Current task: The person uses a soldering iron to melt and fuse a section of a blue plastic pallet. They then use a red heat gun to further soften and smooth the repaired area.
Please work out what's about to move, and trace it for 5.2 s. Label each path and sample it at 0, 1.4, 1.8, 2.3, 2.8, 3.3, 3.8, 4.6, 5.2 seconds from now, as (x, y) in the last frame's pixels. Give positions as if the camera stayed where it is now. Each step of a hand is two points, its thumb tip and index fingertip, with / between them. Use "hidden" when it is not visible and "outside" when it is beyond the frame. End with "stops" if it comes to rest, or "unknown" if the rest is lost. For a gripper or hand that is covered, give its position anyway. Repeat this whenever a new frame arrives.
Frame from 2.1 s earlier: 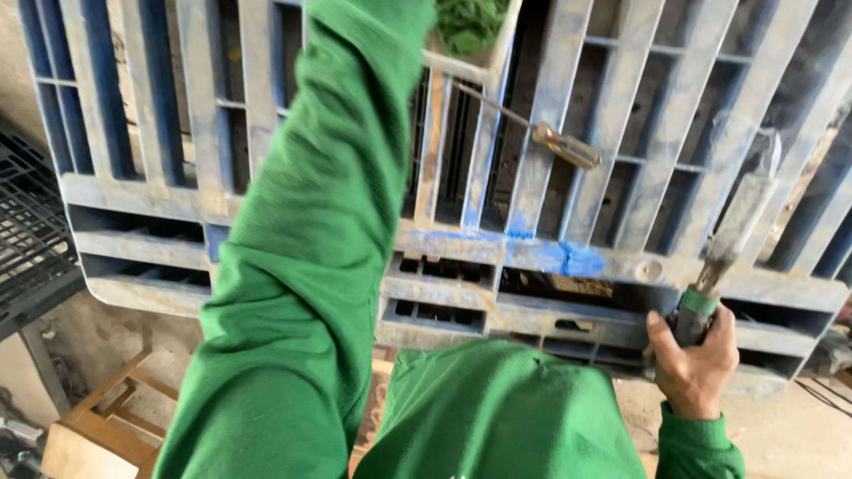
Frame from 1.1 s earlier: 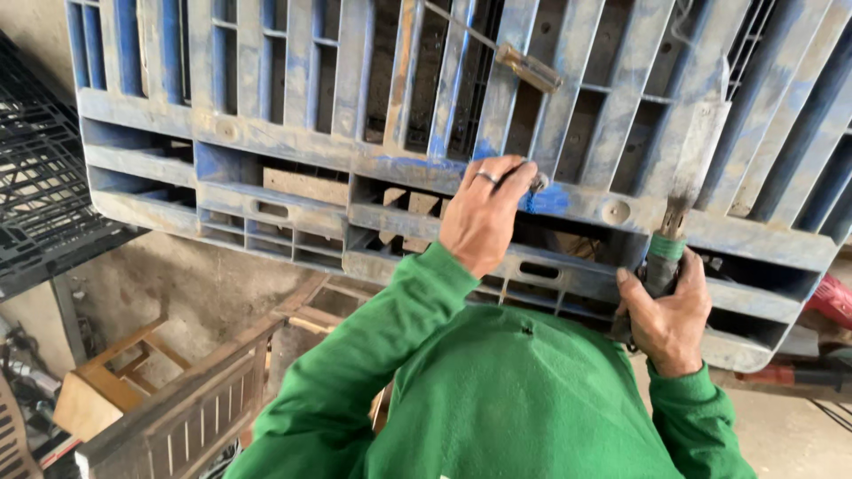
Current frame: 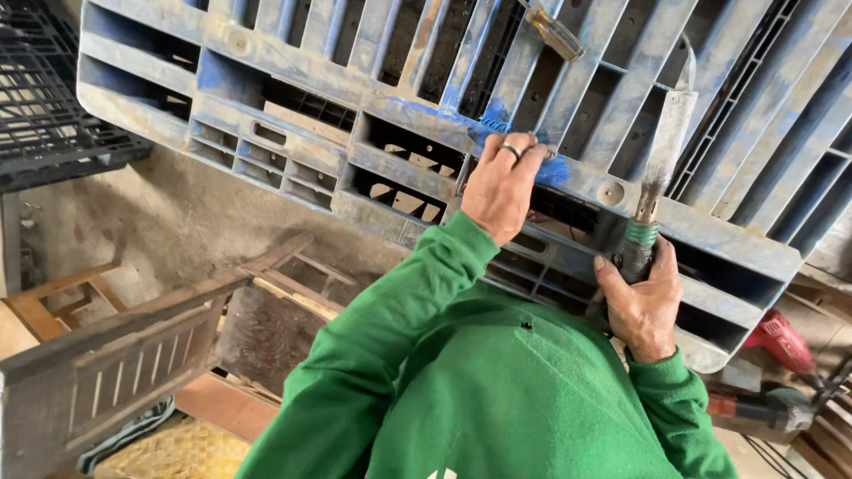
soldering iron with green handle: (646, 216) (619, 248) (616, 230) (622, 191) (638, 191) (626, 199) (649, 189) (658, 173) (668, 153)
small crumpled white-gray rag: (541, 145) (452, 104) (471, 91) (472, 91) (461, 81) outside (367, 14) stops
left hand: (525, 166)/(538, 145) (444, 110)/(452, 88) (455, 94)/(468, 64) (456, 96)/(464, 64) (441, 83)/(440, 51) (343, 3)/outside (425, 87)/(409, 45) (474, 170)/(460, 113) (478, 168)/(465, 112)
right hand: (600, 258)/(632, 231) (609, 301)/(644, 261) (638, 285)/(659, 224) (647, 224)/(652, 179) (668, 220)/(666, 184) (653, 229)/(647, 198) (683, 210)/(680, 169) (699, 200)/(698, 165) (710, 175)/(701, 131)

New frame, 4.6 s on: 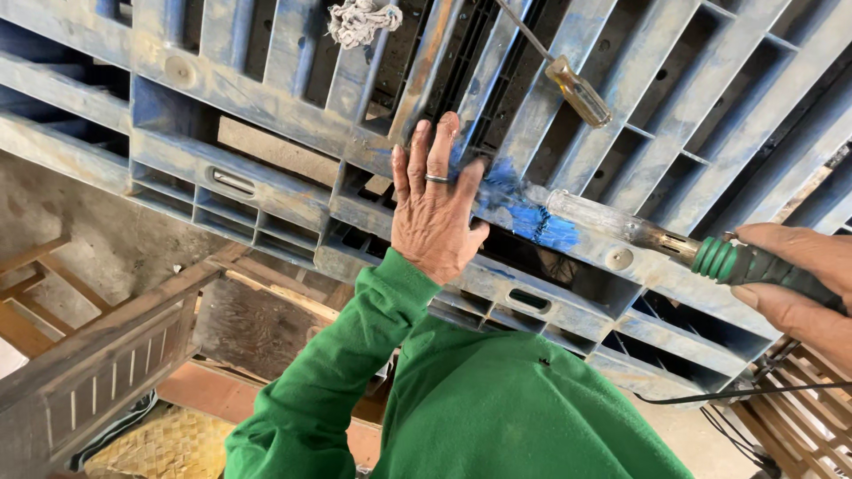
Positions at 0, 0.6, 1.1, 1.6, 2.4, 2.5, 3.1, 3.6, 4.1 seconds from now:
soldering iron with green handle: (691, 253) (705, 233) (714, 182) (697, 198) (718, 212) (717, 210) (716, 191) (705, 189) (769, 208)
left hand: (486, 226)/(477, 168) (491, 225)/(483, 165) (490, 224)/(483, 162) (482, 216)/(474, 175) (479, 209)/(473, 178) (478, 212)/(473, 179) (477, 207)/(477, 185) (477, 203)/(475, 184) (474, 199)/(475, 179)
right hand: (735, 297)/(735, 250) (750, 271)/(746, 217) (779, 204)/(752, 147) (767, 225)/(753, 165) (763, 236)/(749, 182) (761, 231)/(746, 177) (766, 212)/(745, 155) (759, 210)/(735, 156) (753, 227)/(742, 177)

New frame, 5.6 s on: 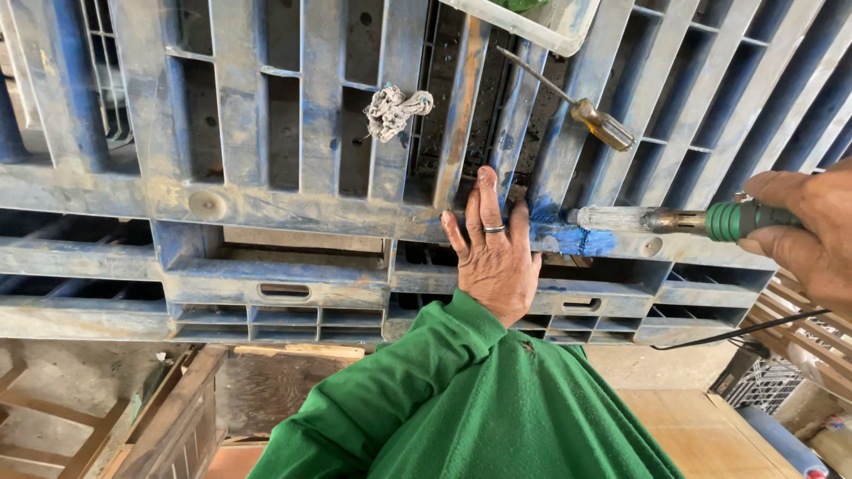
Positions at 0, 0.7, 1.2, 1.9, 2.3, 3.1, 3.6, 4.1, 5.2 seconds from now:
soldering iron with green handle: (703, 222) (742, 235) (715, 228) (698, 190) (728, 147) (723, 180) (707, 198) (677, 195) (689, 150)
left hand: (537, 254)/(518, 205) (543, 254)/(520, 203) (543, 253)/(519, 201) (542, 256)/(521, 205) (544, 251)/(529, 203) (540, 249)/(524, 203) (531, 251)/(519, 205) (546, 255)/(513, 195) (527, 211)/(512, 184)
right hand: (749, 238)/(753, 191) (757, 249)/(748, 208) (761, 255)/(748, 218) (748, 201)/(742, 173) (787, 169)/(757, 137) (785, 212)/(753, 159) outside/(811, 179) (768, 210)/(759, 168) (743, 110)/(738, 92)

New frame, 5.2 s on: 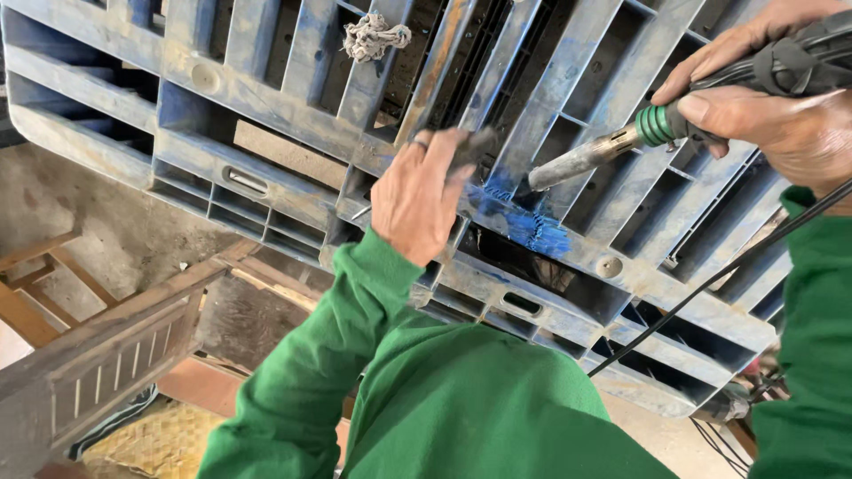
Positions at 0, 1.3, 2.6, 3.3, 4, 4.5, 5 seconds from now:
soldering iron with green handle: (636, 133) (622, 108) (672, 148) (628, 116) (643, 136) (643, 130) (622, 104)
left hand: (469, 163)/(459, 130) (401, 357)/(392, 341) (411, 353)/(410, 344) (475, 228)/(469, 204) (523, 115)/(550, 72) (532, 120)/(559, 72) (528, 116)/(561, 66)
right hand: (695, 96)/(694, 76) (659, 79)/(638, 80) (740, 118)/(724, 104) (708, 45)/(686, 30) (716, 85)/(706, 89) (745, 62)/(720, 93) (703, 22)/(687, 66)

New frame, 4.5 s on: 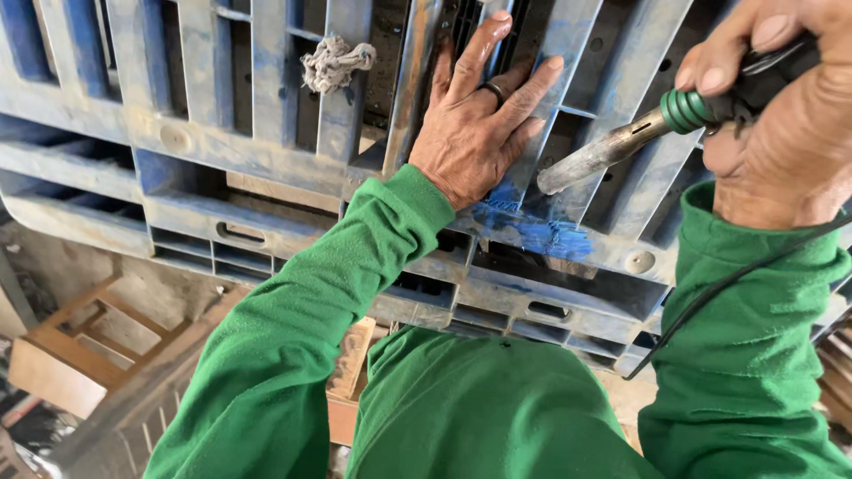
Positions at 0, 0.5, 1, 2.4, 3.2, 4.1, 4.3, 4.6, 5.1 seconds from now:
soldering iron with green handle: (663, 120) (633, 96) (614, 110) (607, 93) (496, 142) (513, 247) (510, 243) (506, 247) (554, 241)
left hand: (534, 118)/(556, 65) (529, 115)/(557, 61) (533, 115)/(562, 60) (535, 106)/(569, 50) (540, 114)/(561, 49) (545, 115)/(561, 57) (545, 115)/(558, 57) (546, 114)/(562, 56) (534, 122)/(558, 64)
right hand: (784, 27)/(755, 66) outside/(709, 43) (678, 17)/(692, 62) outside/(655, 47) (427, 181)/(431, 83) (472, 229)/(505, 239) (464, 219)/(499, 231) (457, 221)/(487, 238) (615, 279)/(638, 288)

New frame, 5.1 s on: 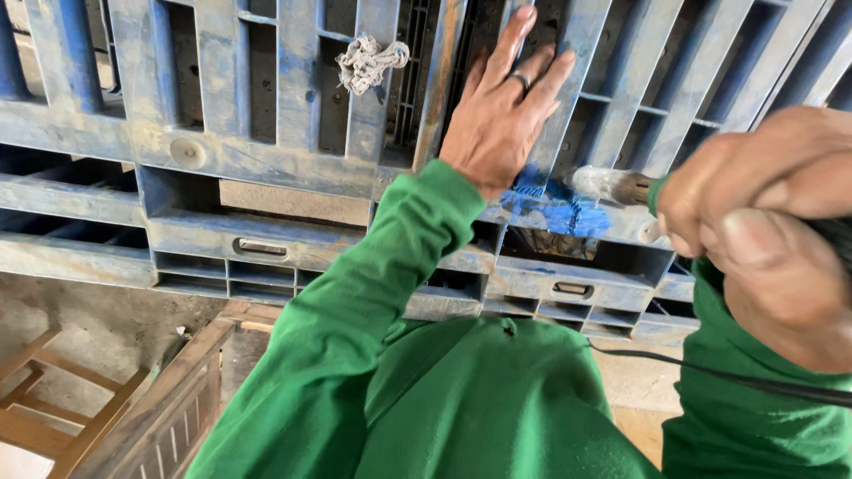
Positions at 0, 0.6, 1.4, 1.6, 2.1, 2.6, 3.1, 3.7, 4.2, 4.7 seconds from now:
soldering iron with green handle: (650, 192) (665, 178) (720, 195) (717, 185) (700, 200) (709, 245) (720, 180) (731, 154) (723, 157) (695, 175)
left hand: (544, 105)/(570, 49) (523, 242)/(499, 148) (519, 240)/(511, 161) (518, 242)/(512, 162) (525, 236)/(514, 163) (531, 238)/(512, 167) (526, 238)/(511, 168) (521, 242)/(512, 167) (518, 242)/(512, 166) (526, 237)/(507, 165)
right hand: (721, 212)/(738, 217) (760, 201)/(771, 184) outside/(846, 179) outside/(841, 158) outside/(821, 223) outside outside (832, 95)/(836, 82) (814, 101)/(824, 89) (779, 116)/(802, 105)

